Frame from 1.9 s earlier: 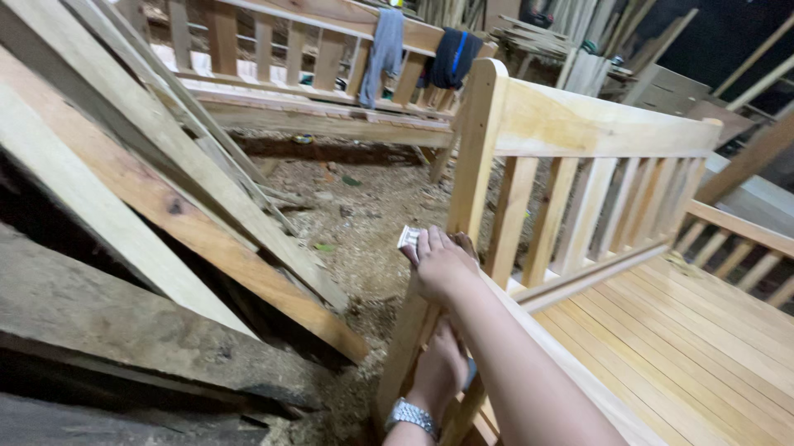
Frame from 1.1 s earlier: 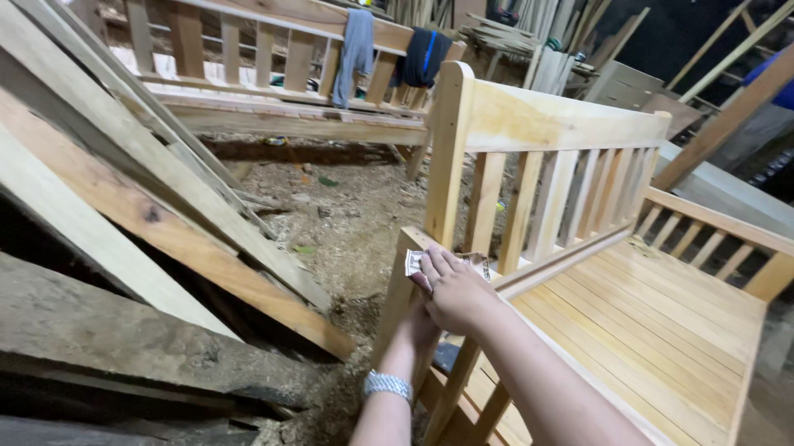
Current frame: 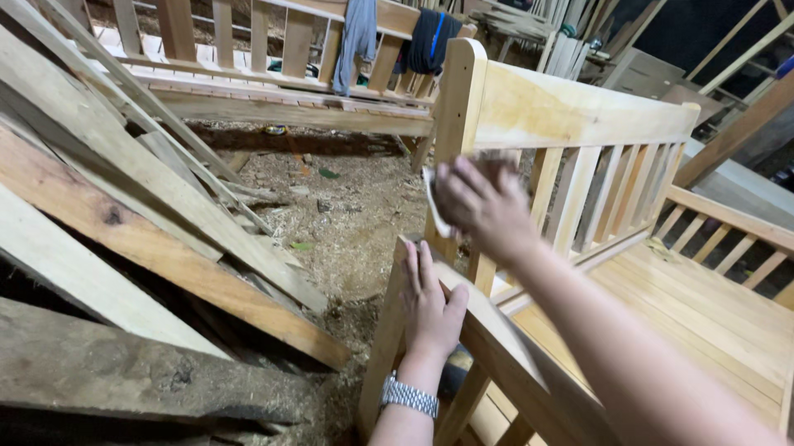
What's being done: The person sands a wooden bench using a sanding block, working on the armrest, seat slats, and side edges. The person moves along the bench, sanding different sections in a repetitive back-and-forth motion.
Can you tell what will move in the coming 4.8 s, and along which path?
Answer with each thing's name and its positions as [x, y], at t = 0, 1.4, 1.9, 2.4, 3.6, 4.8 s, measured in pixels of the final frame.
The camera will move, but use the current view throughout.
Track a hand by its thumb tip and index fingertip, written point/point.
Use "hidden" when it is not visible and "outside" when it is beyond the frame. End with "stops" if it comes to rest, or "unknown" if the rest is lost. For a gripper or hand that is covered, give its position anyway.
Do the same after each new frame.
sandpaper sheet with printed backing: [471, 186] [490, 196] [456, 230] [463, 231] [473, 279] [561, 394]
left hand: [463, 286]/[420, 244] [457, 285]/[417, 242] [456, 284]/[418, 242] [457, 285]/[417, 242] [425, 275]/[416, 250] [432, 281]/[429, 260]
right hand: [461, 234]/[441, 189] [487, 223]/[472, 173] [468, 256]/[444, 222] [473, 247]/[450, 212] [452, 306]/[452, 264] outside/[535, 384]

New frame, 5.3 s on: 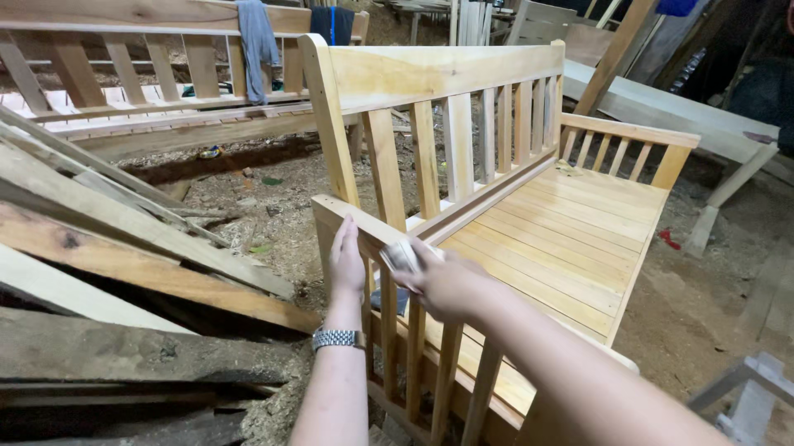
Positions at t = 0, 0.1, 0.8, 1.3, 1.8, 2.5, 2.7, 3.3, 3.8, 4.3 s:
sandpaper sheet with printed backing: [402, 258] [430, 276] [444, 292] [454, 295] [426, 280] [457, 300] [543, 353] [500, 331] [421, 279] [492, 315]
left hand: [349, 223]/[354, 214] [359, 226]/[360, 216] [398, 242]/[396, 231] [418, 235]/[407, 238] [424, 242]/[406, 242] [437, 243]/[413, 248] [431, 243]/[417, 247] [429, 246]/[420, 249] [428, 236]/[414, 242] [423, 238]/[409, 241]
right hand: [421, 297]/[392, 279] [443, 317]/[415, 302] [456, 327]/[445, 321] [465, 332]/[459, 326] [431, 313]/[429, 309] [469, 341]/[463, 336] [563, 404]/[534, 385] [520, 377]/[496, 364] [433, 315]/[426, 309] [502, 358]/[482, 342]

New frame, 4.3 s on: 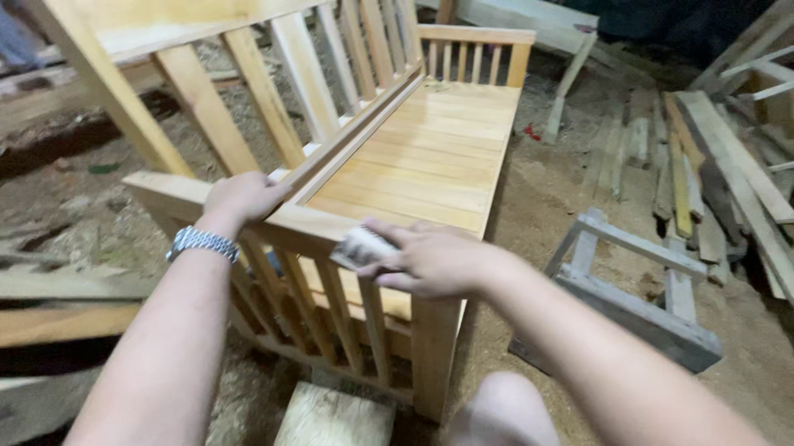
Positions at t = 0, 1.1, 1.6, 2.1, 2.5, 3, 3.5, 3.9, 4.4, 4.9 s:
sandpaper sheet with printed backing: [362, 249] [505, 271] [468, 278] [487, 305] [484, 306] [481, 307] [457, 307] [447, 321] [442, 312] [451, 298]
left hand: [290, 190]/[279, 197] [435, 217]/[416, 221] [471, 271]/[434, 268] [483, 301]/[474, 279] [491, 298]/[464, 272] [485, 283]/[454, 280] [460, 277]/[438, 276] [453, 260]/[438, 253] [434, 243]/[423, 242] [465, 259]/[447, 270]
right hand: [378, 286]/[362, 277] [502, 284]/[497, 270] [462, 276]/[437, 277] [471, 300]/[453, 300] [475, 277]/[462, 275] [470, 298]/[447, 311] [455, 303]/[445, 293] [441, 318]/[443, 299] [432, 328]/[420, 314] [445, 291]/[444, 275]

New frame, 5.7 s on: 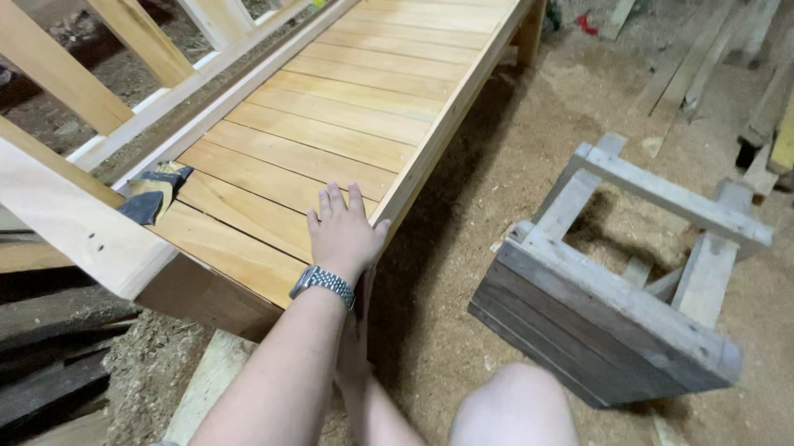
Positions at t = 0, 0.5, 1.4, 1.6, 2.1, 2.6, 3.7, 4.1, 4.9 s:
sandpaper sheet with printed backing: hidden hidden hidden [398, 237] [396, 237] [393, 239] [389, 286] [381, 274] [414, 189]
left hand: [386, 222]/[348, 182] [387, 223]/[348, 182] [386, 212]/[352, 184] [373, 203]/[352, 185] [371, 205]/[352, 188] [367, 204]/[351, 187] [375, 201]/[354, 183] [371, 201]/[357, 187] [358, 192]/[359, 195]
right hand: [356, 293]/[335, 289] [373, 266]/[370, 246] [372, 265]/[358, 257] [392, 230]/[380, 218] [387, 238]/[391, 221] [389, 236]/[402, 216] [396, 277]/[387, 254] [378, 269]/[374, 245] [401, 188]/[418, 166]

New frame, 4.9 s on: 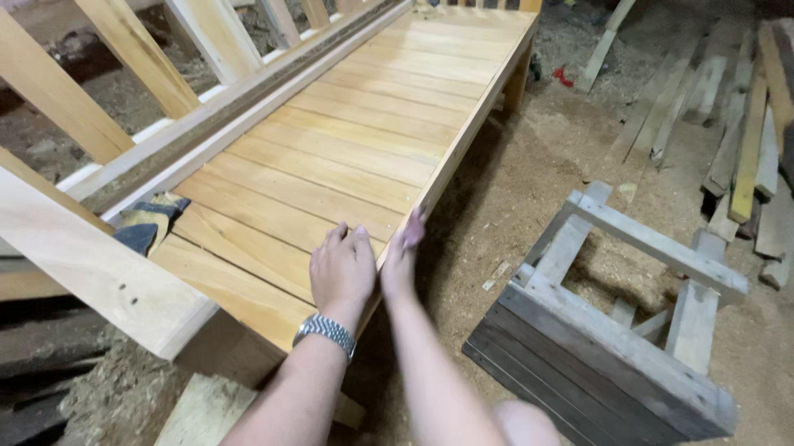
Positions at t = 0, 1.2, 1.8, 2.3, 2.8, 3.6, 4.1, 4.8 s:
sandpaper sheet with printed backing: [414, 228] [393, 245] [451, 294] [502, 355] [539, 375] [594, 359] [557, 361] [394, 277]
grey wooden stool: [608, 322] [608, 322] [608, 322] [632, 329] [661, 347] outside [764, 414] [764, 414]
left hand: [362, 231]/[360, 233] [356, 224]/[356, 224] [446, 280]/[446, 276] [500, 317]/[498, 319] [539, 320]/[533, 317] [593, 320]/[592, 321] [551, 307]/[552, 310] [399, 231]/[386, 193]
right hand: [402, 227]/[417, 205] [374, 258]/[395, 224] [500, 277]/[536, 247] [525, 327]/[562, 295] [732, 342]/[743, 344] outside outside [379, 288]/[393, 261]

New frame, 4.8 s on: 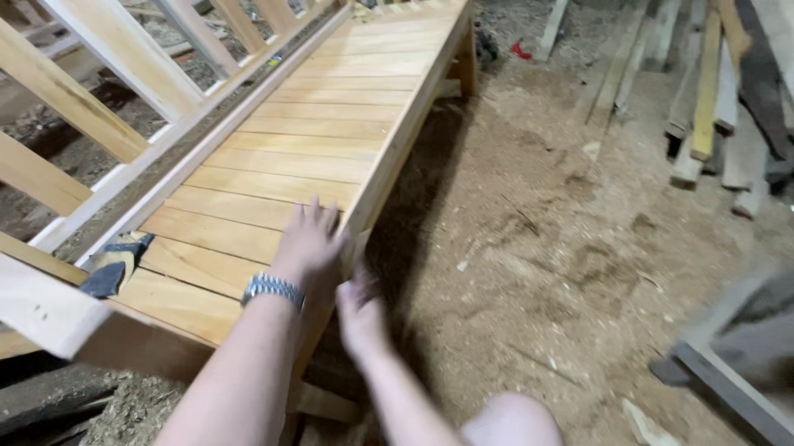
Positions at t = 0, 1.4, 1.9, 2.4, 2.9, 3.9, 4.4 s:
sandpaper sheet with printed backing: [357, 273] [384, 258] [390, 223] [383, 202] [361, 230] [374, 239] [376, 243]
left hand: [351, 228]/[335, 195] [359, 228]/[325, 199] [351, 219]/[327, 198] [339, 219]/[330, 200] [346, 206]/[336, 186] stops
right hand: [342, 285]/[356, 258] [368, 255]/[383, 248] [374, 227]/[374, 223] [368, 207]/[380, 195] [344, 232]/[377, 208] [358, 235]/[381, 221] [368, 241]/[379, 226]

